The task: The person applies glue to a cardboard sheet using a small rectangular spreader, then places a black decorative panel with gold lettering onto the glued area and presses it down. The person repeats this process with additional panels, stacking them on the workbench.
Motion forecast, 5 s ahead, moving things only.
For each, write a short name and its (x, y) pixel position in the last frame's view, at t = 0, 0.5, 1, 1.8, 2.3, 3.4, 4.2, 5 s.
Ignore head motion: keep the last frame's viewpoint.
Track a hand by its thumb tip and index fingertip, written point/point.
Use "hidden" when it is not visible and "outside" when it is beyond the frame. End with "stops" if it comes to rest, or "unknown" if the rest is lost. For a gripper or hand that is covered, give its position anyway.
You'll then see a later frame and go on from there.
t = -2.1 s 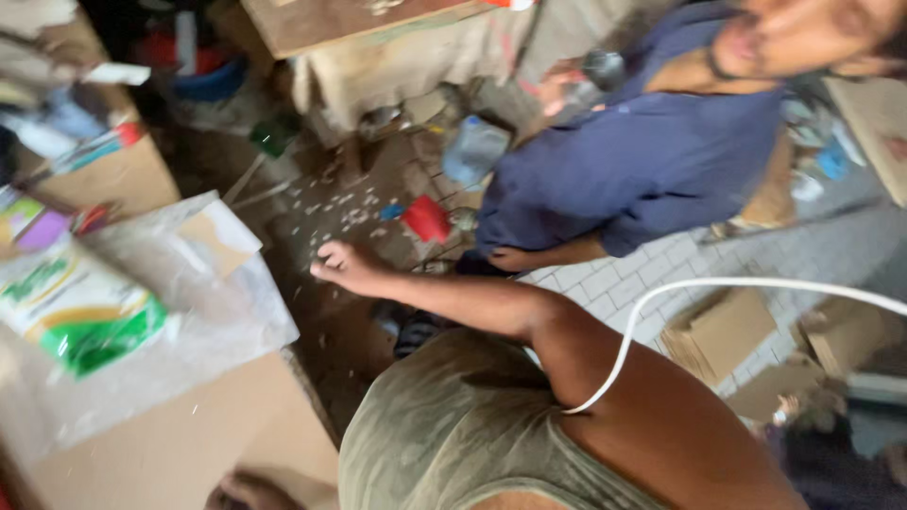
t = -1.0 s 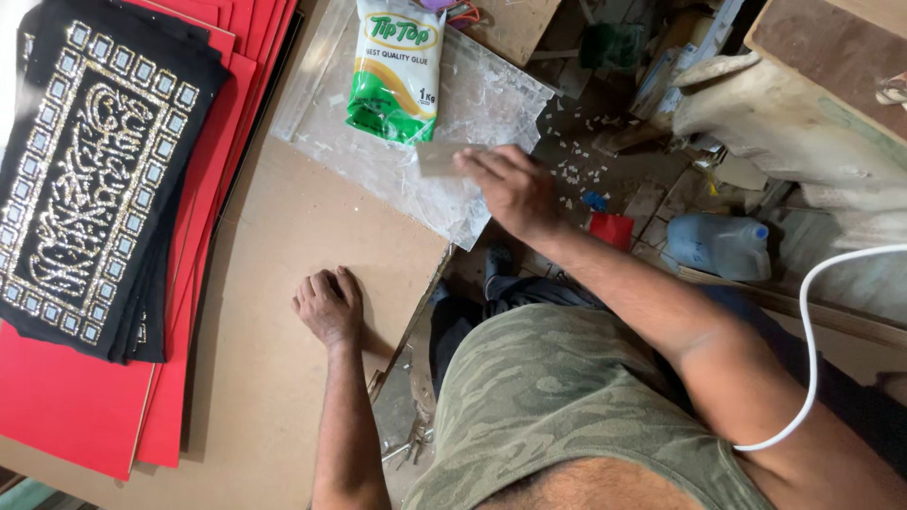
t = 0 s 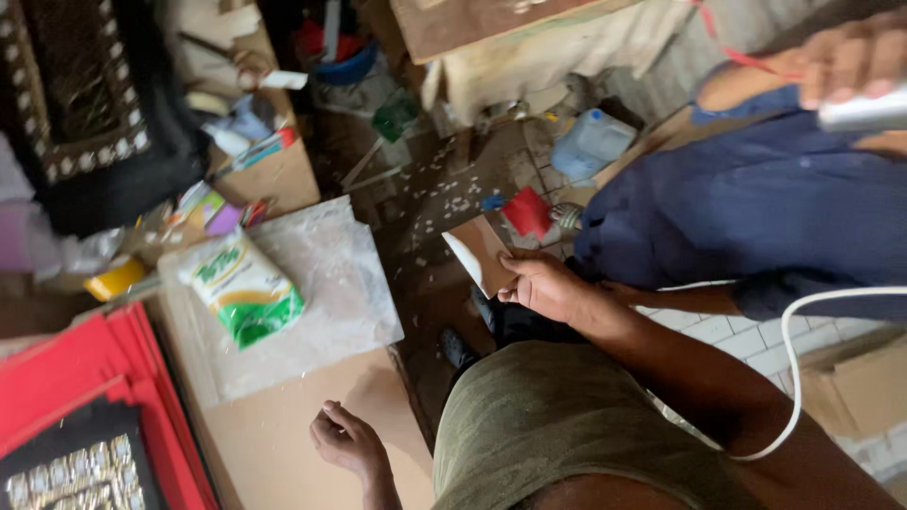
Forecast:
small rectangular glue spreader: (479, 255) (632, 204) (693, 181) (662, 188) (618, 254) outside outside outside
brown cardboard sheet: hidden outside outside outside (423, 110) outside outside outside
left hand: (331, 400)/(339, 406) (461, 43)/(454, 61) outside (367, 10)/(344, 14) (261, 295)/(249, 261) outside outside outside
right hand: (507, 255)/(493, 258) (644, 221)/(625, 223) (692, 200)/(668, 202) (663, 206)/(644, 206) (623, 272)/(607, 256) outside outside (529, 482)/(517, 468)

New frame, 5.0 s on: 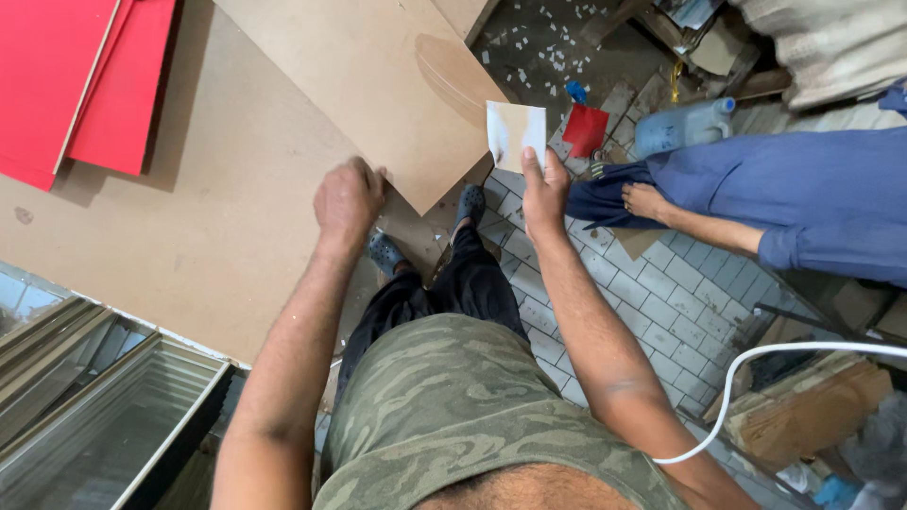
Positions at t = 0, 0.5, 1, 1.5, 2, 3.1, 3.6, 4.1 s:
small rectangular glue spreader: (516, 136) (456, 226) (412, 210) (399, 194) (580, 122) (457, 154) (372, 190) hidden
brown cardboard sheet: (383, 78) (407, 100) (406, 100) (407, 87) (457, 65) (370, 103) (370, 124) (356, 130)
left hand: (377, 167)/(363, 176) (355, 149)/(316, 94) (356, 149)/(317, 93) (355, 146)/(317, 91) (445, 151)/(425, 141) (298, 232)/(227, 173) stops
right hand: (526, 146)/(521, 136) (480, 224)/(462, 212) (436, 198)/(429, 202) (420, 183)/(415, 184) (596, 126)/(584, 119) (479, 153)/(458, 149) (395, 194)/(388, 186) (415, 20)/(424, 27)

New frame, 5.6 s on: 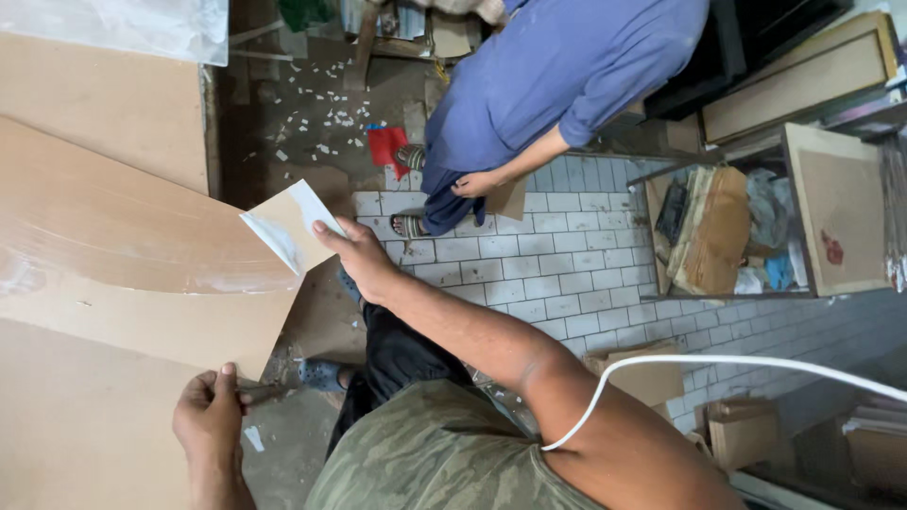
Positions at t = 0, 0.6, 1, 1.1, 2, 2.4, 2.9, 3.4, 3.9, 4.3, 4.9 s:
small rectangular glue spreader: (292, 227) (274, 234) (295, 282) (287, 229) (311, 265) (377, 141) (174, 115) (142, 165) (160, 261) (196, 282) (431, 119)
brown cardboard sheet: (135, 255) (153, 250) (171, 251) (163, 252) (128, 245) (241, 195) (106, 247) (116, 249) (105, 232) (112, 234) (137, 211)
left hand: (228, 367)/(232, 378) (183, 330)/(121, 303) (188, 330)/(126, 302) (187, 332)/(126, 304) (159, 340)/(130, 291) (203, 298)/(116, 305) (231, 375)/(142, 422) (220, 379)/(108, 415) (208, 378)/(94, 409) (212, 378)/(96, 406) (253, 317)/(187, 310)
right hand: (311, 221)/(299, 223) (307, 250)/(295, 236) (325, 284)/(309, 276) (319, 244)/(308, 229) (321, 261)/(316, 261) (385, 131)/(377, 135) (180, 93)/(172, 94) (187, 153)/(177, 159) (191, 248)/(181, 250) (213, 274)/(207, 274) (452, 130)/(439, 119)

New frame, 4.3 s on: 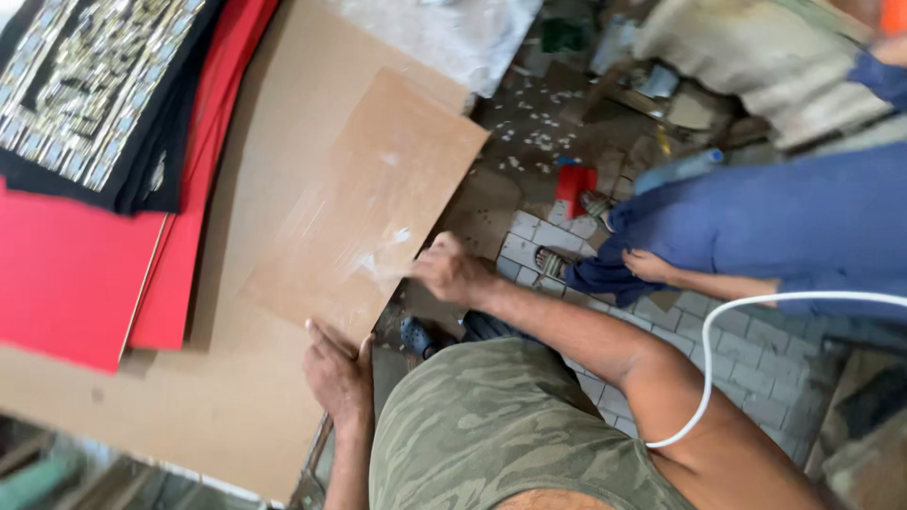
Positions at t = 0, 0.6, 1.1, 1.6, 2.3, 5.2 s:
small rectangular glue spreader: (401, 268) (649, 226) (669, 191) (603, 89) outside outside
brown cardboard sheet: (368, 205) (390, 196) (426, 171) (405, 187) (392, 178) (407, 7)
left hand: (373, 340)/(305, 322) (419, 309)/(383, 282) (454, 244)/(429, 229) (425, 229)/(411, 230) (332, 298)/(297, 321) outside
right hand: (415, 269)/(412, 267) (680, 257)/(669, 236) (713, 210)/(700, 195) (637, 89)/(629, 89) (475, 110)/(480, 125) outside

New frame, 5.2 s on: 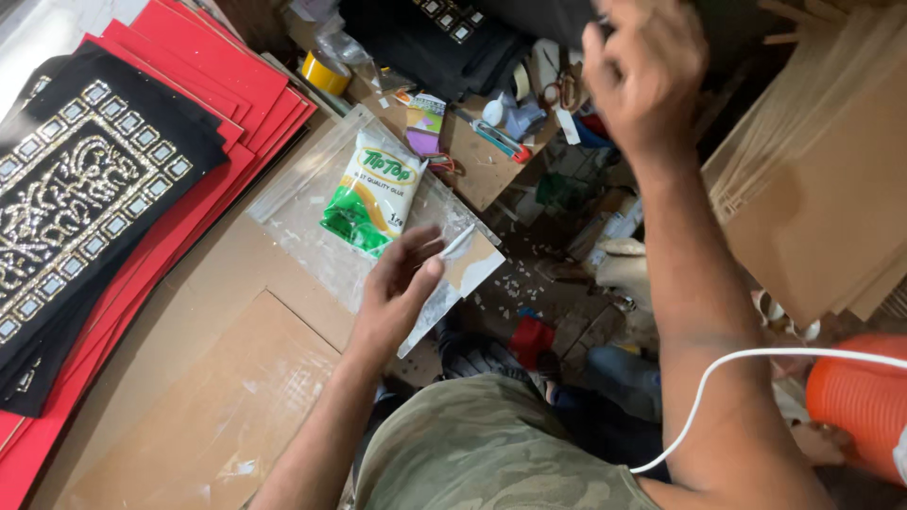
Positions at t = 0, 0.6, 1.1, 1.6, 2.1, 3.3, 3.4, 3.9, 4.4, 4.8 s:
brown cardboard sheet: (220, 418) (220, 418) (220, 418) (220, 418) (220, 418) hidden hidden hidden hidden outside
black panel with gold lettering: (546, 17) outside outside outside outside (199, 471) (193, 474) (201, 473) (202, 473) (217, 455)
left hand: (435, 267)/(431, 233) outside/(459, 488) outside outside outside outside outside outside outside outside
right hand: (591, 36)/(619, 60) outside (468, 492)/(483, 477) (406, 457)/(396, 454) (356, 416)/(356, 410) (261, 312)/(263, 307) (260, 314)/(262, 309) (265, 312)/(271, 311) (262, 319)/(268, 317) (283, 336)/(291, 335)

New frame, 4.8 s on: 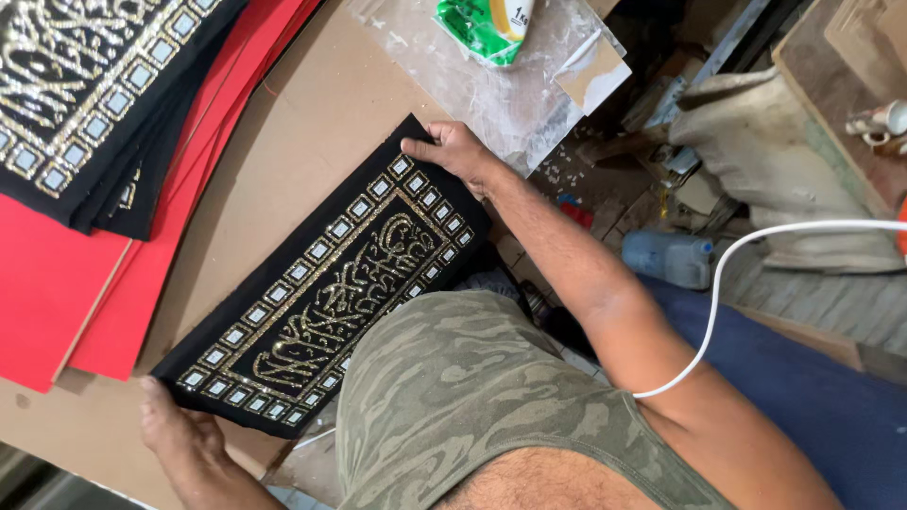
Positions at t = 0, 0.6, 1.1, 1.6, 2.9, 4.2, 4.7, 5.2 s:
black panel with gold lettering: (333, 290) (281, 239) (304, 229) (332, 215) (334, 262) (308, 271) (294, 286) (330, 315)
left hand: (149, 384)/(161, 385) (112, 376)/(124, 364) (90, 376)/(113, 337) (44, 348)/(90, 308) outside (122, 457)/(115, 405) (120, 455)/(120, 411) (217, 422)/(195, 435)
right hand: (406, 144)/(407, 150) (437, 99)/(418, 103) (494, 128)/(466, 125) (476, 114)/(450, 116) (513, 144)/(491, 120) (525, 238)/(499, 222) (550, 224)/(481, 173) (442, 246)/(454, 206)

